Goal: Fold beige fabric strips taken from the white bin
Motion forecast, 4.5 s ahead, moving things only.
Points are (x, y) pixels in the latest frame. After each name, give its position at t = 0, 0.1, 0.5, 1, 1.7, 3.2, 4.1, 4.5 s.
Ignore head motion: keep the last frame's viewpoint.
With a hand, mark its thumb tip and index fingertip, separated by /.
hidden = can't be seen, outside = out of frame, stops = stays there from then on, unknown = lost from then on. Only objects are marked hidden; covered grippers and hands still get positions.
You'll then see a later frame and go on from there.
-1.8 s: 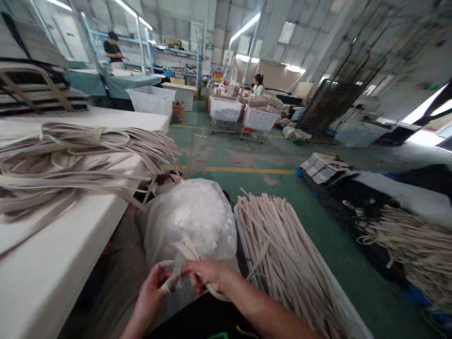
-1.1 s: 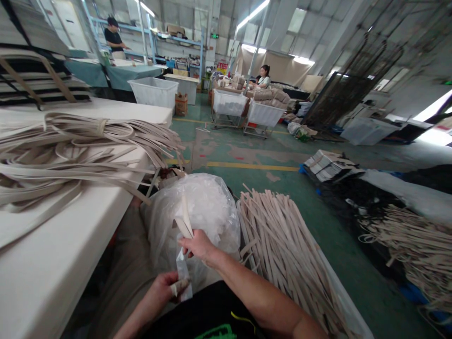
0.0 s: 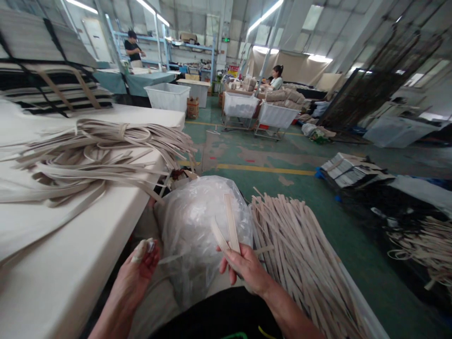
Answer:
beige fabric strip: (227, 243) (220, 248) (195, 265) (188, 279) (187, 270) (178, 276) (181, 276) (186, 274)
clear plastic sleeve: (166, 259) (156, 247) (153, 247) (152, 245) (151, 254) (143, 257) (150, 256) (155, 256)
left hand: (147, 247)/(151, 243) (149, 245)/(153, 241) (150, 246)/(154, 244) (148, 246)/(153, 242) (159, 256)/(161, 249) (164, 268)/(166, 260) (175, 268)/(178, 261) (180, 267)/(181, 262)
right hand: (225, 248)/(216, 250) (219, 253)/(212, 253) (207, 278)/(207, 291) (211, 299)/(205, 306) (202, 269)/(204, 281) (188, 283)/(190, 295) (185, 279)/(188, 292) (192, 280)/(194, 292)

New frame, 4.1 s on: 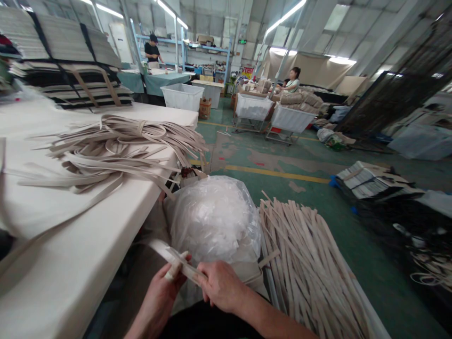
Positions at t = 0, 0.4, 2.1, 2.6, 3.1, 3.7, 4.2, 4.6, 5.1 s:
beige fabric strip: (189, 270) (194, 270) (231, 298) (218, 270) (217, 260) (209, 257) (223, 268) (230, 266) (230, 280)
clear plastic sleeve: (161, 248) (166, 249) (186, 275) (209, 307) (211, 303) (208, 284) hidden hidden hidden
left hand: (184, 262)/(187, 255) (188, 261)/(190, 257) (151, 247)/(156, 235) (207, 252)/(214, 247) (210, 261)/(219, 266) (209, 236)/(216, 236) (223, 275)/(226, 284) (221, 291)/(221, 309) unknown
right hand: (193, 274)/(196, 287) (199, 276)/(201, 288) (258, 279)/(255, 285) (212, 255)/(214, 260) (213, 240)/(216, 246) (213, 245)/(211, 247) (223, 254)/(224, 264) (240, 249)/(240, 255) (235, 279)/(227, 278)

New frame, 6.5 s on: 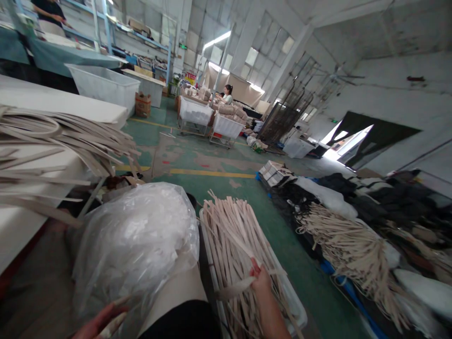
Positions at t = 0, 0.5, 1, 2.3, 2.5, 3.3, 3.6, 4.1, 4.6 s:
beige fabric strip: (233, 289) (233, 287) (233, 283) (164, 296) (185, 277) (198, 279) (164, 297) (141, 259) (134, 243)
clear plastic sleeve: hidden hidden hidden hidden hidden (116, 293) (116, 299) (119, 310) (115, 292)

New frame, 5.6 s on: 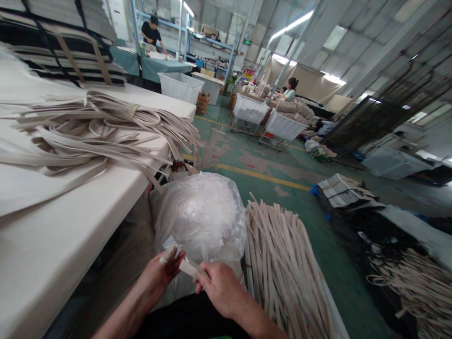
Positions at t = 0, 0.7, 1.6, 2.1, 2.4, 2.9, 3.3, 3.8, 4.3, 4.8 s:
beige fabric strip: (192, 270) (189, 260) (173, 265) (174, 260) (175, 262) (176, 264) (178, 268) (163, 276) (185, 280) (189, 283)
clear plastic sleeve: (170, 245) (163, 240) (137, 226) (148, 237) (150, 241) (139, 245) (158, 246) (118, 243) (155, 261) (163, 256)
left hand: (176, 247)/(180, 250) (173, 246)/(177, 247) (168, 263)/(175, 255) (182, 269)/(188, 262) (179, 269)/(185, 259) (176, 271)/(182, 264) (177, 277)/(188, 258) (143, 253)/(142, 239) (177, 266)/(179, 259) (184, 265)/(191, 261)
right hand: (196, 271)/(195, 284) (196, 265)/(196, 280) (192, 278)/(193, 293) (192, 276)/(193, 289) (197, 281)/(196, 290) (196, 281)/(196, 293) (192, 288)/(189, 295) (199, 302)/(195, 311) (213, 294)/(215, 300) (189, 266)/(188, 282)

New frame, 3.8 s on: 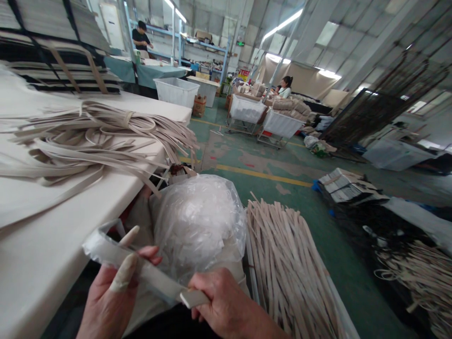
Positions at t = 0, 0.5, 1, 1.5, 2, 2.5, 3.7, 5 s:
beige fabric strip: (159, 280) (183, 283) (187, 286) (172, 276) (171, 267) (168, 267) (170, 247) (173, 253)
clear plastic sleeve: (113, 250) (153, 266) (160, 260) (143, 253) (155, 233) (156, 230) (149, 225) (160, 236)
left hand: (137, 258)/(138, 244) (176, 270)/(178, 263) (181, 269)/(189, 264) (146, 244)/(149, 235) (173, 244)/(176, 242) (172, 244)/(176, 241) (154, 234)/(159, 231) (154, 238)/(161, 232)
right hand: (196, 304)/(192, 314) (211, 296)/(213, 302) (186, 269)/(187, 286) (194, 286)/(197, 298) (174, 269)/(175, 286) (167, 267)/(174, 283) (177, 248)/(182, 265) (175, 260)/(179, 268)

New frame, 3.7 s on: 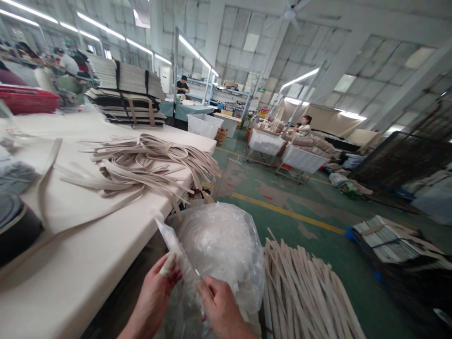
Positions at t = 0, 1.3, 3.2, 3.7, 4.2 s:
beige fabric strip: (191, 278) (191, 286) outside (177, 283) (192, 269)
clear plastic sleeve: (175, 249) (181, 263) hidden hidden (139, 224)
right hand: (197, 281)/(198, 302) (192, 295)/(194, 306) (252, 292)/(242, 291) (239, 326)/(230, 333) (259, 326)/(253, 329)

